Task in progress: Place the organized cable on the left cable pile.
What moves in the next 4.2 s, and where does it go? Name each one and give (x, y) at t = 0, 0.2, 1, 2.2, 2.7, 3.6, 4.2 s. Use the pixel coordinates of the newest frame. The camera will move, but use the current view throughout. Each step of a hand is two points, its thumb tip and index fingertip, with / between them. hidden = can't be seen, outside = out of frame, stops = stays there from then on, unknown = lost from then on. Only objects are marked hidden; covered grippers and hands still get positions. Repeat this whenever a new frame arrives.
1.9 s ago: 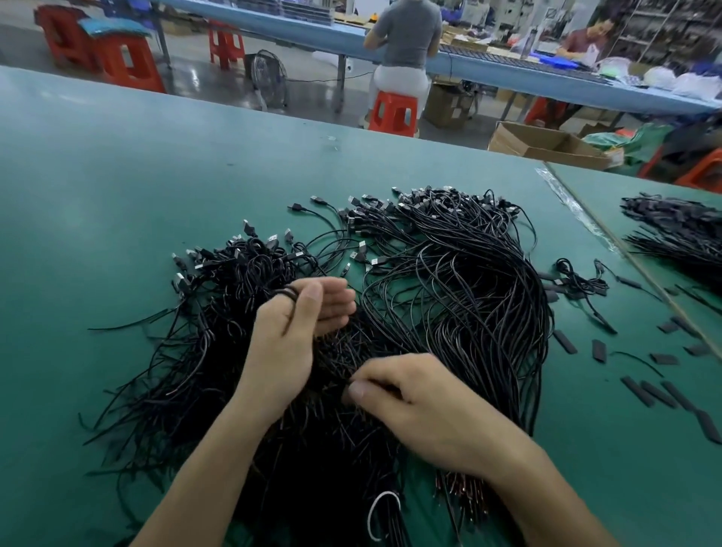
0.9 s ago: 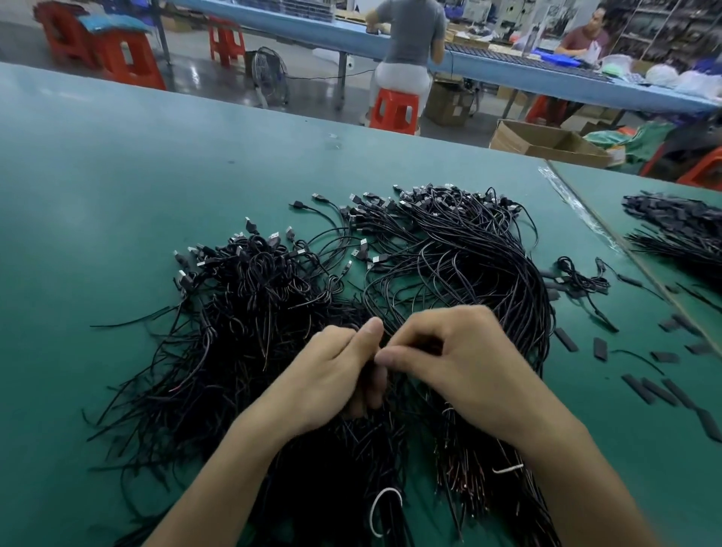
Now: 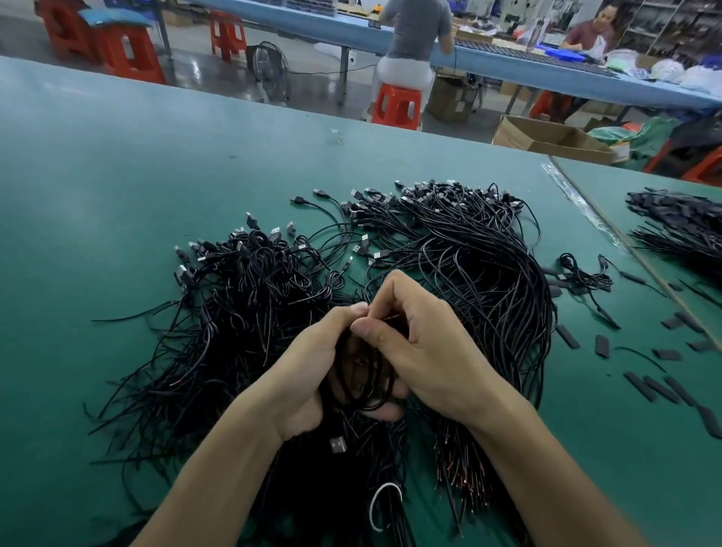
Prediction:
black USB cable: (363, 378) (355, 368) (301, 300) (346, 319) (346, 344) (368, 373) (372, 351)
left hand: (371, 307)/(410, 340) (360, 283)/(407, 352) (282, 261)/(310, 324) (327, 268)/(375, 321) (346, 282)/(369, 343) (410, 419)/(404, 391) (383, 313)/(383, 343)
right hand: (351, 320)/(373, 324) (353, 311)/(372, 315) (352, 404)/(369, 410) (352, 343)/(349, 341) (351, 361)/(351, 363) (365, 356)/(361, 359) (385, 329)/(383, 331)

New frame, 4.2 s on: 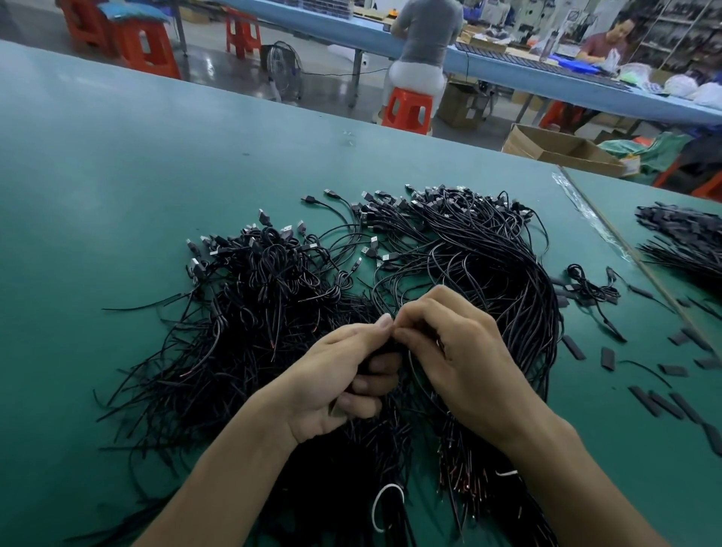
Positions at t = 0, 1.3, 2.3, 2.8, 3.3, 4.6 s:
black USB cable: (381, 352) (400, 286) (381, 329) (387, 330) (380, 329) hidden
left hand: (394, 314)/(393, 344) (419, 330)/(374, 266) (371, 302)/(415, 330) (417, 357)/(407, 322) (380, 332)/(388, 313) (330, 295)/(287, 241)
right hand: (395, 330)/(393, 332) (410, 302)/(406, 316) (387, 325)/(382, 336) (400, 322)/(395, 335) (388, 334)/(384, 346) (423, 341)/(426, 339)

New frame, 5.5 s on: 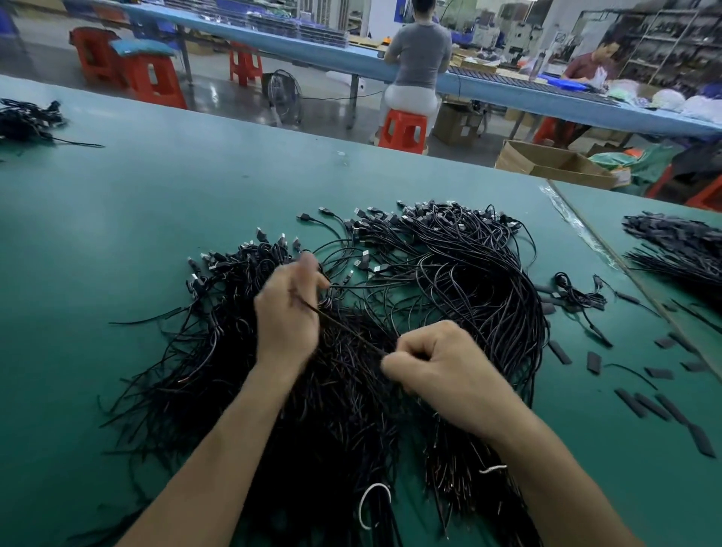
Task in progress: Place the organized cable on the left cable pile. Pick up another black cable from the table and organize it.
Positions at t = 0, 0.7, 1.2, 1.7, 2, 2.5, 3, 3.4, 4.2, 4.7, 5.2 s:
black USB cable: (344, 328) (364, 346) (376, 352) (318, 295) (362, 350) (306, 291) (354, 331) (328, 328) (353, 384) (359, 368) (306, 297)
left hand: (311, 255)/(332, 283) (374, 353)/(365, 344) (413, 359)/(368, 434) (337, 285)/(361, 306) (374, 293)/(361, 382) (321, 276)/(350, 284) (356, 300)/(321, 369) (322, 273)/(363, 273) (375, 325)/(334, 380) (368, 301)/(412, 358) (295, 261)/(310, 322)
right hand: (381, 358)/(414, 388) (368, 339)/(352, 301) (366, 316)/(372, 344) (366, 353)/(363, 371) (383, 315)/(391, 316) (345, 358)/(347, 379) (360, 311)/(362, 322) (342, 363)/(346, 385) (364, 345)/(372, 349) (359, 322)/(370, 325) (359, 374)/(369, 378)

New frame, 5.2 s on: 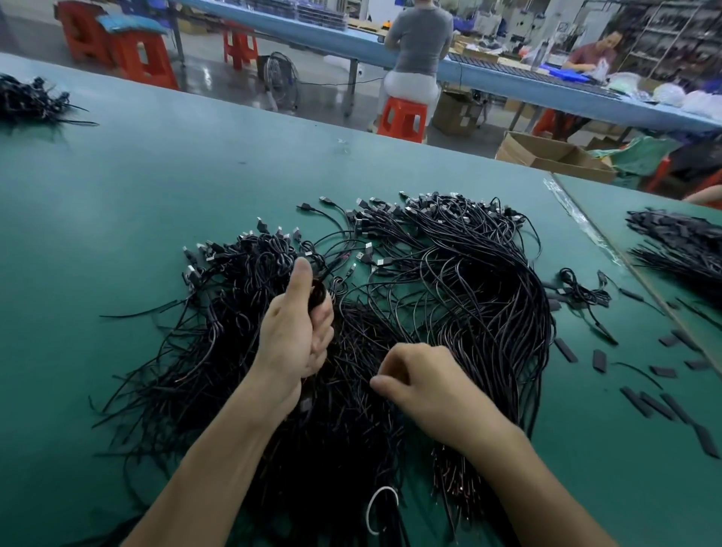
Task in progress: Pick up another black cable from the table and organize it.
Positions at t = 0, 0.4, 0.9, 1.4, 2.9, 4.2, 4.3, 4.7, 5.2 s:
black USB cable: (316, 297) (311, 297) (321, 287) (321, 295) (369, 322) (360, 326) (353, 365) (357, 360) (378, 375)
left hand: (304, 257)/(320, 323) (300, 264)/(329, 310) (312, 262)/(334, 311) (314, 258)/(327, 322) (361, 279)/(386, 311) (352, 278)/(345, 350) (371, 300)/(362, 352) (392, 313)/(376, 362) (411, 418)/(393, 396)
right hand: (367, 375)/(378, 379) (352, 412)/(366, 408) (347, 408)/(359, 410) (343, 406)/(358, 403) (382, 314)/(377, 325) (360, 347)/(359, 351) (366, 355)/(362, 350) (372, 337)/(375, 344) (373, 363)/(365, 359)

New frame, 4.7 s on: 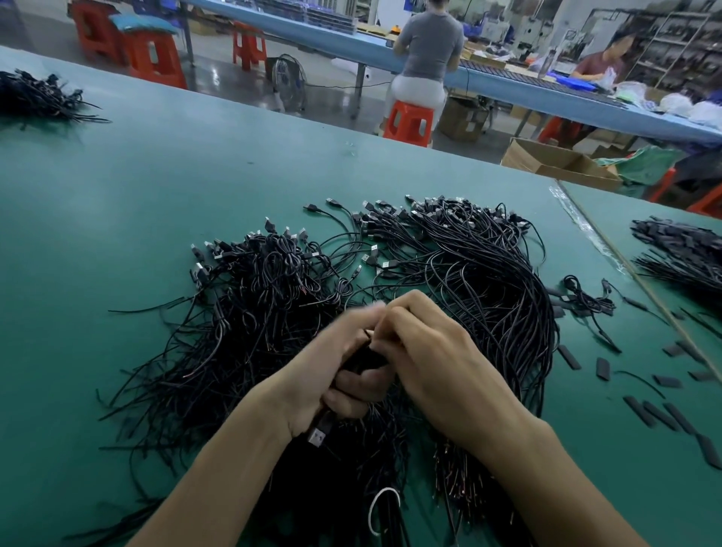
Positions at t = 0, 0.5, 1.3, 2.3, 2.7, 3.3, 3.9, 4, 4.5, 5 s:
black USB cable: (361, 361) (381, 377) (373, 330) (408, 316) (380, 344) (384, 329) (403, 308) (402, 316) (397, 338) (386, 343)
left hand: (397, 316)/(379, 364) (413, 420)/(395, 398) (366, 291)/(398, 314) (408, 346)/(391, 320) (390, 334)/(390, 316) (382, 290)/(407, 326) (424, 346)/(388, 301) (424, 344)/(387, 325) (368, 306)/(393, 295) (409, 342)/(392, 318)
right hand: (376, 339)/(378, 346) (377, 365)/(368, 361) (379, 338)/(375, 343) (411, 321)/(403, 333) (396, 337)/(395, 350) (392, 336)/(390, 333) (409, 319)/(404, 337) (404, 327)/(400, 342) (403, 333)/(404, 345) (390, 336)/(388, 359)

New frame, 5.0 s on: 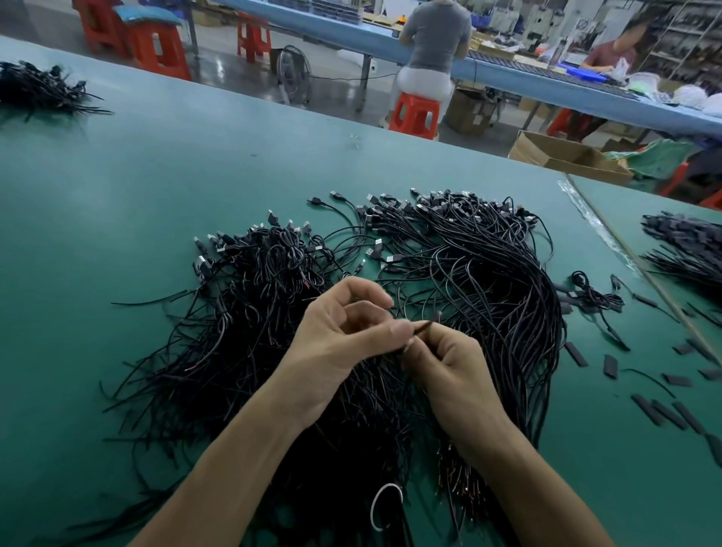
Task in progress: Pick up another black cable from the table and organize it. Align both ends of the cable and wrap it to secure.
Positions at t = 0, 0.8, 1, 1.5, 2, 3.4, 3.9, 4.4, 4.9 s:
black USB cable: (389, 338) (309, 252) (256, 269) hidden hidden hidden hidden hidden hidden
black USB cable: hidden hidden hidden (424, 322) (318, 320) (395, 311) (350, 302) (323, 343) (383, 344)
left hand: (412, 337)/(396, 312) (297, 268)/(293, 263) (255, 254)/(242, 252) (352, 300)/(361, 278) (258, 221)/(308, 256) (401, 327)/(349, 380) (363, 279)/(388, 298) (362, 259)/(356, 312) (396, 307)/(396, 353)
right hand: (393, 331)/(391, 354) (437, 335)/(432, 332) (429, 342)/(439, 341) (427, 326)/(412, 333) (368, 359)/(397, 391) (434, 300)/(420, 318) (367, 366)/(379, 392) (379, 325)/(371, 350) (391, 324)/(398, 334)

